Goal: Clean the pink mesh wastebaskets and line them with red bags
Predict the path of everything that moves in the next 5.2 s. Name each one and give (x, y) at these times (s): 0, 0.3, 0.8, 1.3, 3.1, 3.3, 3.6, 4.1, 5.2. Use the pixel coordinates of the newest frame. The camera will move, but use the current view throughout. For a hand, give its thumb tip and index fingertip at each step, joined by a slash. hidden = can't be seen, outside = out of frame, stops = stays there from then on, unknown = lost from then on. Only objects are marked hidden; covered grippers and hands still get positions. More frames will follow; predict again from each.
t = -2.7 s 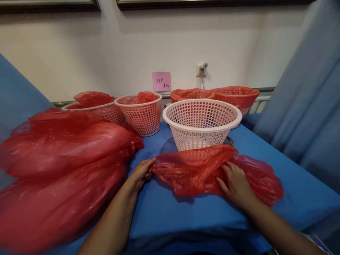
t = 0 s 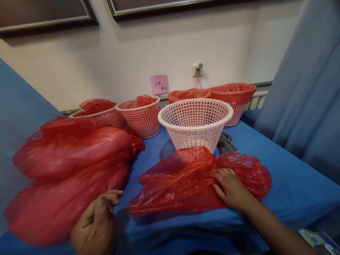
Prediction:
red plastic bag: (197, 183) (203, 183) (205, 189) (201, 200) (208, 183) (205, 186) (204, 188) (197, 185) (201, 201)
right hand: (214, 184)/(210, 177) (223, 174)/(217, 164) (228, 172)/(227, 166) (227, 173)/(225, 169) (231, 173)/(231, 171) (231, 172)/(230, 169) (252, 173)/(249, 161) (263, 170)/(260, 166) (249, 174)/(254, 160)

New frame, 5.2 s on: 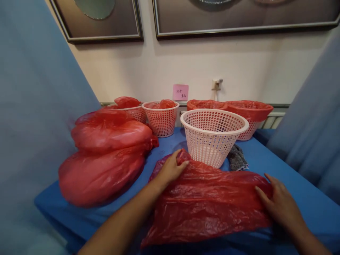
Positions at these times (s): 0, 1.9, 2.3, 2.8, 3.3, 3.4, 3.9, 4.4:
red plastic bag: (207, 200) (195, 189) (194, 197) (190, 195) (193, 191) (191, 189) (187, 191) (172, 68)
left hand: (187, 161)/(182, 150) (170, 139)/(169, 135) (149, 149)/(146, 144) (139, 201)/(137, 192) (161, 207)/(157, 204) (158, 201)/(154, 204) unknown
right hand: (258, 187)/(265, 174) (244, 185)/(249, 169) (244, 186)/(251, 171) (247, 182)/(251, 169) (258, 175)/(255, 171) (253, 177)/(253, 175) (256, 186)/(252, 182) (237, 106)/(235, 105)

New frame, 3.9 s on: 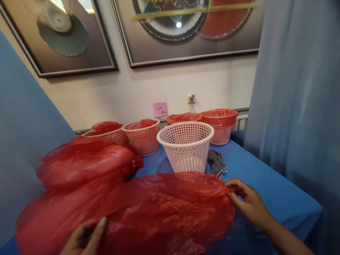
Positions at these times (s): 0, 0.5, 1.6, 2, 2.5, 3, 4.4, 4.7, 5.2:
red plastic bag: (167, 211) (141, 98) (180, 125) (178, 123) (184, 135) stops
pink mesh wastebasket: (186, 147) (186, 147) (186, 147) (186, 147) (186, 147) (186, 147) (186, 147) (186, 147) (182, 156)
right hand: (228, 190)/(224, 187) (203, 121)/(201, 120) (215, 124)/(214, 126) (218, 134)/(215, 134) (217, 147)/(216, 148) (212, 132)/(214, 130) (205, 141)/(201, 133) (193, 158)/(188, 148) (201, 149)/(203, 147)

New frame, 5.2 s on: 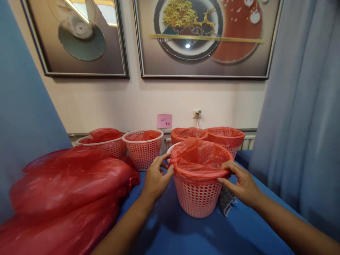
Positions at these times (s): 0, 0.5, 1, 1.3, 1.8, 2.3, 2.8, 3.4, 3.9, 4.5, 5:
red plastic bag: (201, 159) (201, 159) (201, 158) (200, 158) (197, 157) (198, 158) (195, 160) (198, 160) (194, 158) (190, 159) (189, 162)
pink mesh wastebasket: (198, 184) (195, 180) (193, 179) (193, 179) (193, 179) (193, 181) (191, 184) (195, 184) (194, 185) (190, 182) (187, 183)
left hand: (173, 166)/(172, 156) (176, 165)/(175, 159) (180, 167)/(177, 154) (178, 162)/(176, 155) (167, 157)/(164, 153) (167, 160)/(166, 154) (171, 155)/(175, 145) (171, 156)/(180, 160) (158, 171)/(158, 172) (166, 173)/(162, 180) (164, 170)/(162, 170)
right hand: (219, 177)/(221, 174) (227, 168)/(229, 159) (210, 183)/(205, 180) (208, 183)/(205, 182) (209, 182)/(205, 175) (217, 181)/(212, 176) (220, 178)/(214, 173) (223, 180)/(215, 170) (225, 176)/(220, 167) (225, 176)/(224, 175) (222, 186)/(219, 177)

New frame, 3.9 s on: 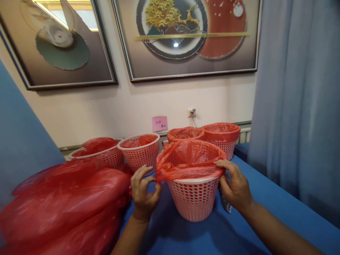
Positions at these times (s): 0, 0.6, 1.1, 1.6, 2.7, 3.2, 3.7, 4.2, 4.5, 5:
pink mesh wastebasket: (194, 188) (190, 185) (187, 187) (187, 191) (189, 187) (193, 185) (194, 185) (189, 186) stops
left hand: (156, 178)/(156, 180) (164, 178)/(161, 186) (163, 175)/(160, 176) (164, 179)/(162, 181) (176, 193)/(177, 198) (171, 157)/(167, 154) (162, 159)/(162, 166) (161, 159)/(158, 167) (166, 163)/(164, 169) (159, 162)/(158, 164)
right hand: (223, 174)/(217, 166) (224, 174)/(222, 173) (222, 185)/(218, 177) (213, 181)/(205, 177) (193, 197)/(184, 184) (195, 194)/(184, 183) (197, 195)/(185, 184) (196, 196)/(184, 186) (196, 197)/(184, 187) (194, 194)/(182, 187)

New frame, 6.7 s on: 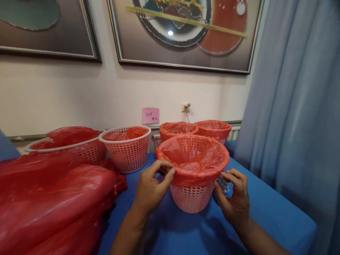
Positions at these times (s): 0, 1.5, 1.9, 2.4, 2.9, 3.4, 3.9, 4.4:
red plastic bag: (192, 158) (193, 161) (194, 163) (194, 162) (194, 161) (185, 155) stops
pink mesh wastebasket: (192, 179) (192, 179) (192, 180) (192, 179) (193, 178) (185, 177) stops
left hand: (175, 171)/(174, 171) (159, 166)/(159, 165) (157, 165)/(158, 166) (160, 168)/(166, 159) (168, 179)/(177, 176) (170, 181)/(179, 160) (158, 170)/(163, 152) unknown
right hand: (219, 183)/(223, 173) (221, 177)/(223, 164) (210, 166)/(211, 170) (215, 180)/(211, 171) (213, 185)/(209, 171) (195, 180)/(196, 179) (209, 177)/(217, 154) (198, 179)/(189, 166)

